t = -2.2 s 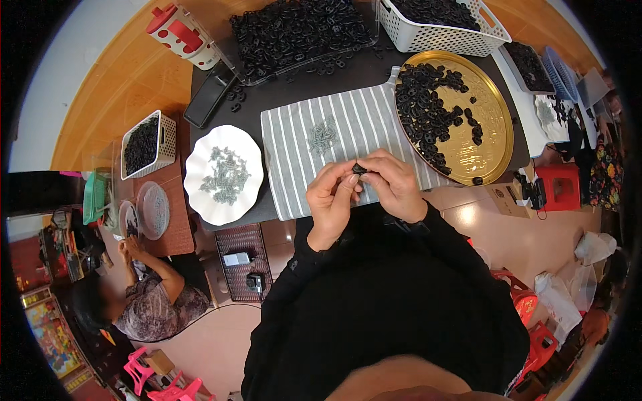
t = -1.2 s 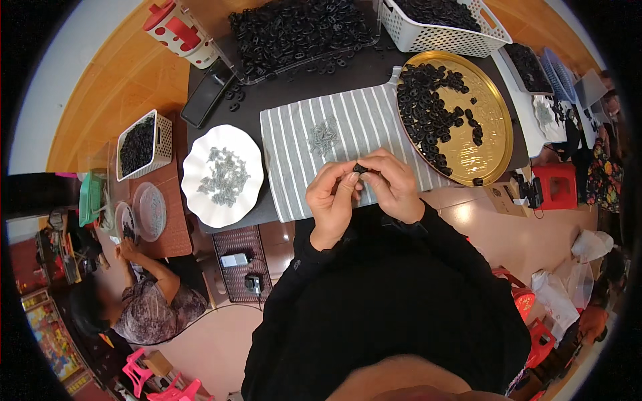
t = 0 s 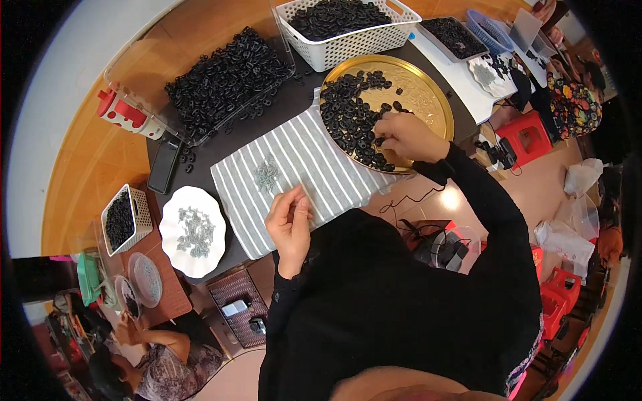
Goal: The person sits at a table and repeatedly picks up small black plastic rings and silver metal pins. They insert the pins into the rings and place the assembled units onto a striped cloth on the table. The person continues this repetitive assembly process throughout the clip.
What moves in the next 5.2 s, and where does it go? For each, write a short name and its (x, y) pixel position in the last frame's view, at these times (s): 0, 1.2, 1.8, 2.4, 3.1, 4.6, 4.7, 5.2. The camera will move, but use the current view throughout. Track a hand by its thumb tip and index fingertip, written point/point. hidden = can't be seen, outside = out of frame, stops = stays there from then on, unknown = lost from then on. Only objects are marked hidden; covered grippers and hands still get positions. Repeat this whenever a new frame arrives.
black oval plastic ring: hidden (290, 200) (267, 211) stops
small black plastic insert: hidden hidden hidden (284, 212) (284, 208) (299, 194) stops
left hand: (305, 199)/(302, 186) (286, 202)/(286, 199) (263, 219)/(259, 208) (284, 218)/(285, 215) (291, 217)/(288, 212) (295, 197)/(292, 186) stops
right hand: (387, 144)/(383, 137) (391, 135)/(392, 130) (385, 131)/(385, 128) (296, 205)/(291, 200) (288, 170)/(289, 166) (301, 184)/(299, 187) stops

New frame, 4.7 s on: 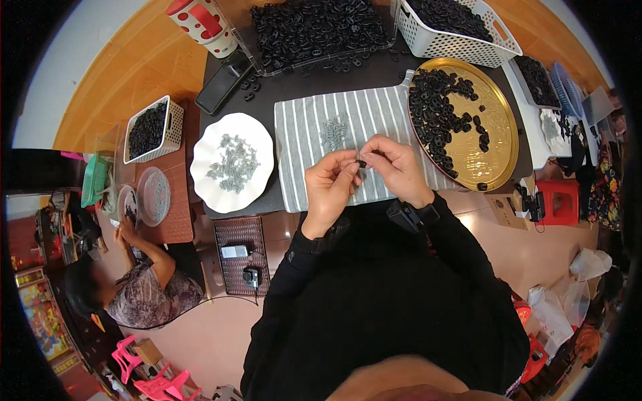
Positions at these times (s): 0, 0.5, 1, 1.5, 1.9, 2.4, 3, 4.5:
black oval plastic ring: (323, 165) (323, 165) (323, 165) (323, 165) (329, 163) (337, 160) (347, 157) (381, 151)
small black plastic insert: (361, 163) (361, 163) (358, 165) (359, 164) (360, 163) (324, 166) hidden (344, 164)
left hand: (356, 165)/(357, 154) (356, 165)/(357, 153) (353, 165)/(352, 151) (358, 168)/(362, 152) (354, 166)/(355, 150) (321, 174)/(318, 157) (314, 177)/(319, 160) (341, 169)/(340, 166)
right hand: (367, 156)/(364, 157) (365, 156)/(364, 159) (362, 158)/(361, 156) (366, 163)/(367, 146) (369, 168)/(362, 143) (350, 160)/(344, 151) (358, 160)/(357, 157) (392, 156)/(387, 148)

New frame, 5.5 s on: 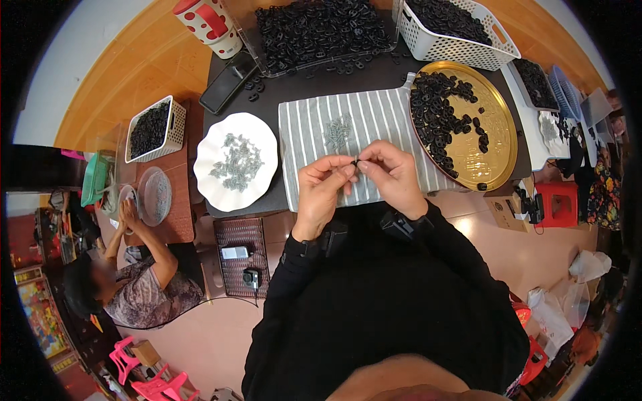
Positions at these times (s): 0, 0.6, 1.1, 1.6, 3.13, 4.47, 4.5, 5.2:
black oval plastic ring: hidden hidden (376, 155) (374, 160) (363, 158) (364, 162) (364, 161) (394, 166)
right hand: (362, 165)/(361, 161) (374, 150)/(374, 146) (382, 160)/(383, 157) (387, 153)/(383, 148) (371, 157)/(370, 156) (370, 168)/(367, 156) (370, 168)/(367, 157) (398, 174)/(394, 163)

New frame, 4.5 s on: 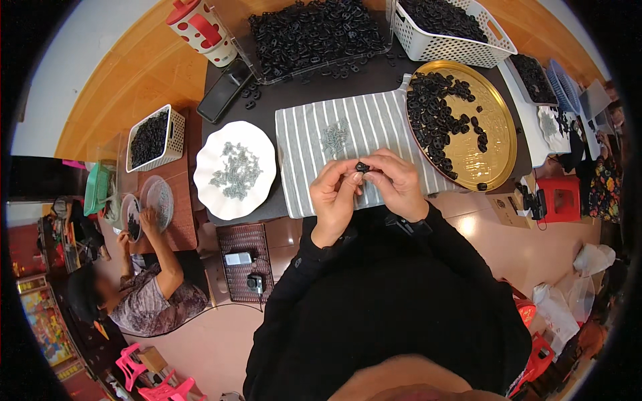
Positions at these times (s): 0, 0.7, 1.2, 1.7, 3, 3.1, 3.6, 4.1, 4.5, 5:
black oval plastic ring: (362, 166) (392, 170) (465, 119) hidden hidden hidden hidden hidden hidden hidden
small black plastic insert: hidden hidden hidden hidden hidden (424, 174) (384, 174) stops
black oval plastic ring: hidden hidden hidden hidden hidden hidden hidden hidden (385, 173) (326, 172)
left hand: (359, 175)/(359, 161) (360, 176)/(360, 157) (361, 176)/(361, 161) (358, 174)/(358, 160) (358, 174)/(359, 163) (358, 174)/(360, 162) (359, 175)/(360, 164) (359, 174)/(361, 162) (361, 179)/(363, 166) (323, 173)/(323, 167)
right hand: (369, 173)/(365, 162) (397, 178)/(392, 166) (471, 124)/(469, 118) (457, 148)/(451, 137) (447, 148)/(453, 145) (426, 175)/(425, 172) (452, 138)/(449, 134) (451, 146)/(451, 143) (394, 175)/(391, 170) (388, 170)/(387, 166)

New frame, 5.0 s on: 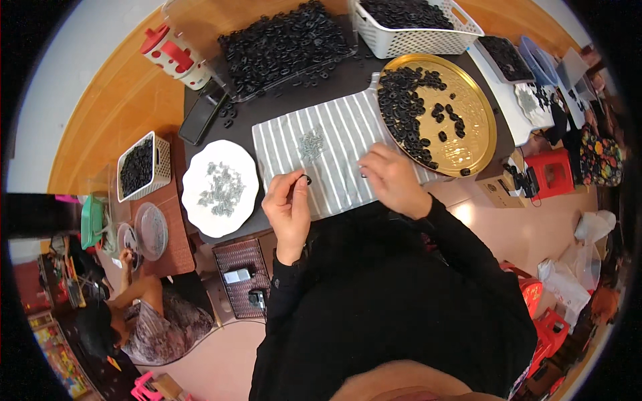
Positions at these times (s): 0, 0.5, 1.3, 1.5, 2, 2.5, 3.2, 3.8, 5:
small black plastic insert: (363, 175) (363, 175) (363, 175) (363, 175) (353, 174) (343, 172) stops
left hand: (304, 181)/(303, 174) (304, 180)/(303, 171) (329, 182)/(326, 173) (362, 180)/(360, 170) (358, 180)/(360, 173) (339, 178)/(339, 161) stops
right hand: (367, 169)/(365, 165) (334, 152)/(333, 150) (386, 173)/(382, 170) (383, 178)/(380, 173) (376, 186)/(377, 180) (367, 166)/(366, 162) (353, 165)/(350, 161) (353, 168)/(350, 167) (352, 169)/(350, 169)

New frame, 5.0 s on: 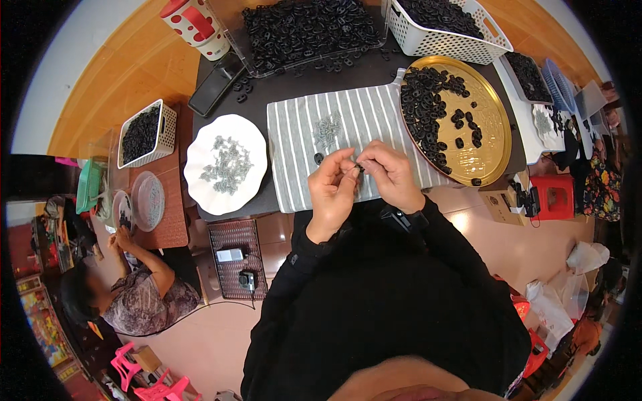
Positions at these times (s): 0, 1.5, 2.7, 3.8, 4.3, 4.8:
small black plastic insert: (359, 166) (330, 176) (357, 167) (354, 173) (362, 165) (361, 166)
black oval plastic ring: (319, 158) (347, 161) (360, 158) (367, 155) (361, 156) (359, 158)
left hand: (356, 170)/(354, 150) (329, 179)/(324, 160) (356, 175)/(353, 154) (351, 176)/(348, 156) (357, 172)/(356, 151) (356, 174)/(354, 152)
right hand: (366, 162)/(364, 161) (353, 154)/(349, 152) (365, 153)/(362, 155) (371, 156)/(370, 151) (367, 154)/(364, 153) (366, 157)/(364, 156)

